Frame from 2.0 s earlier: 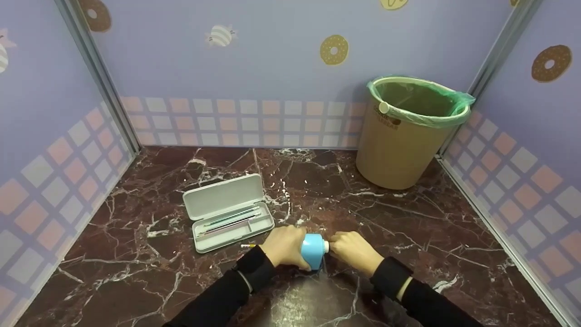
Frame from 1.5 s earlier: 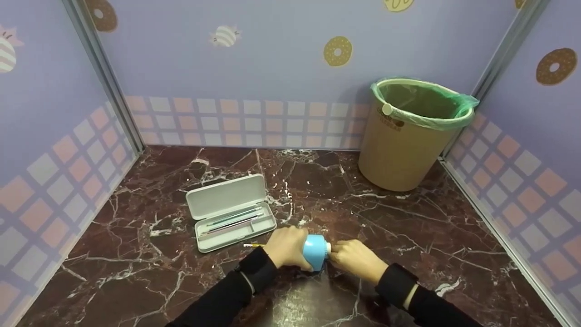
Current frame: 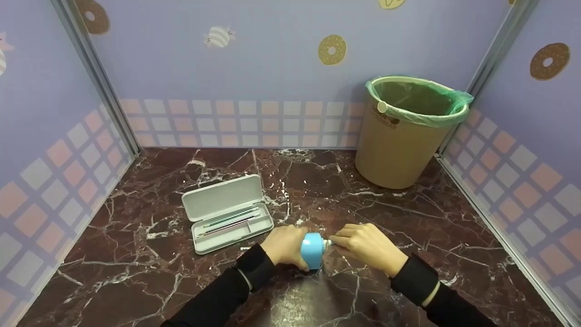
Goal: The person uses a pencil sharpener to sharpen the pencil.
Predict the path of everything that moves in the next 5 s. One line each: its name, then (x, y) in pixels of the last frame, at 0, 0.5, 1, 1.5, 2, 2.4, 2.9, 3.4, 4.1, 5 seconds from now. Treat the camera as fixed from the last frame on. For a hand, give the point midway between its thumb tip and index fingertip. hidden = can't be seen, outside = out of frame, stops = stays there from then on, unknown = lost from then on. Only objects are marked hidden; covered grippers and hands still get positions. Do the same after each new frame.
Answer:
right hand: (329, 241) (326, 225) (323, 231) (325, 238) (324, 243) (327, 254) (327, 263) (330, 267) (332, 256) (329, 226)

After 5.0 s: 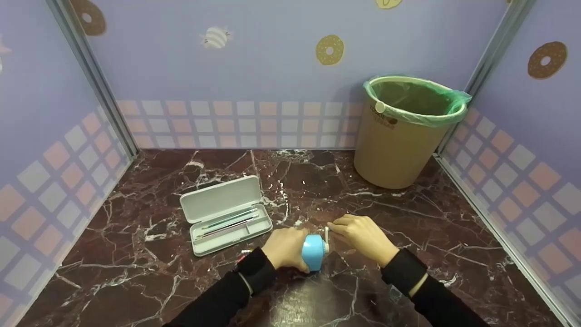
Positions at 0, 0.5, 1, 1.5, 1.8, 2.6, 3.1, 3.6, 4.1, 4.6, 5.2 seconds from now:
right hand: (327, 226) (323, 229) (326, 247) (327, 254) (327, 260) (331, 271) (333, 262) (331, 241) (332, 232) stops

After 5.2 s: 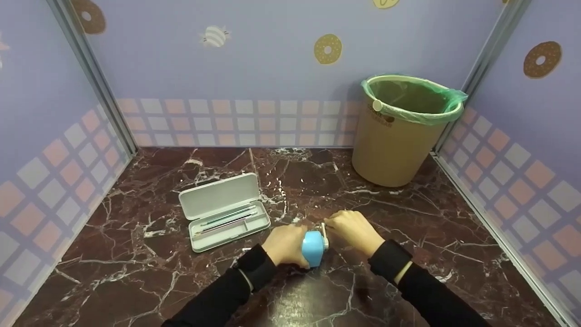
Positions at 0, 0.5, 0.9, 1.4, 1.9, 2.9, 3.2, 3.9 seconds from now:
right hand: (327, 225) (329, 247) (328, 253) (327, 258) (328, 265) (333, 247) (330, 231) (328, 223)

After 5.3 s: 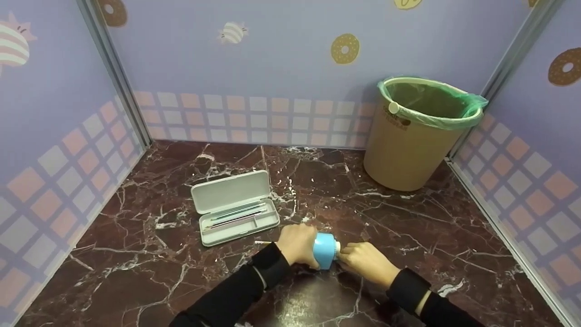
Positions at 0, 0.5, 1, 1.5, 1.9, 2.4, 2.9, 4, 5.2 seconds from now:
right hand: (338, 258) (338, 264) (339, 268) (345, 243) (344, 233) (339, 228) (338, 242) (337, 259) (343, 264)

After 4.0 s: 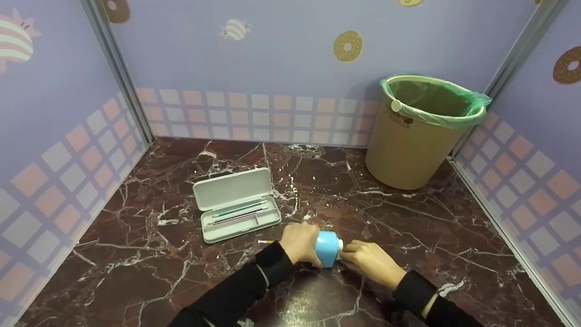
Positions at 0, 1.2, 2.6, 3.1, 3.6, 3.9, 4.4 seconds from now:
right hand: (338, 257) (344, 262) (343, 224) (339, 228) (339, 238) (340, 244) (340, 253)

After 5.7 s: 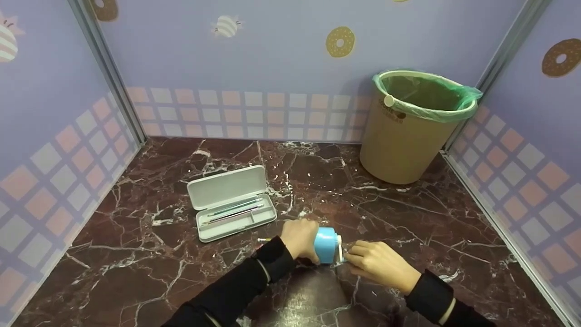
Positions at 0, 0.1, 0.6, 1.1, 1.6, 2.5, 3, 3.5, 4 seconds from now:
right hand: (343, 260) (343, 259) (343, 253) (341, 223) (336, 222) (336, 251) (336, 252) (326, 235) (324, 240)

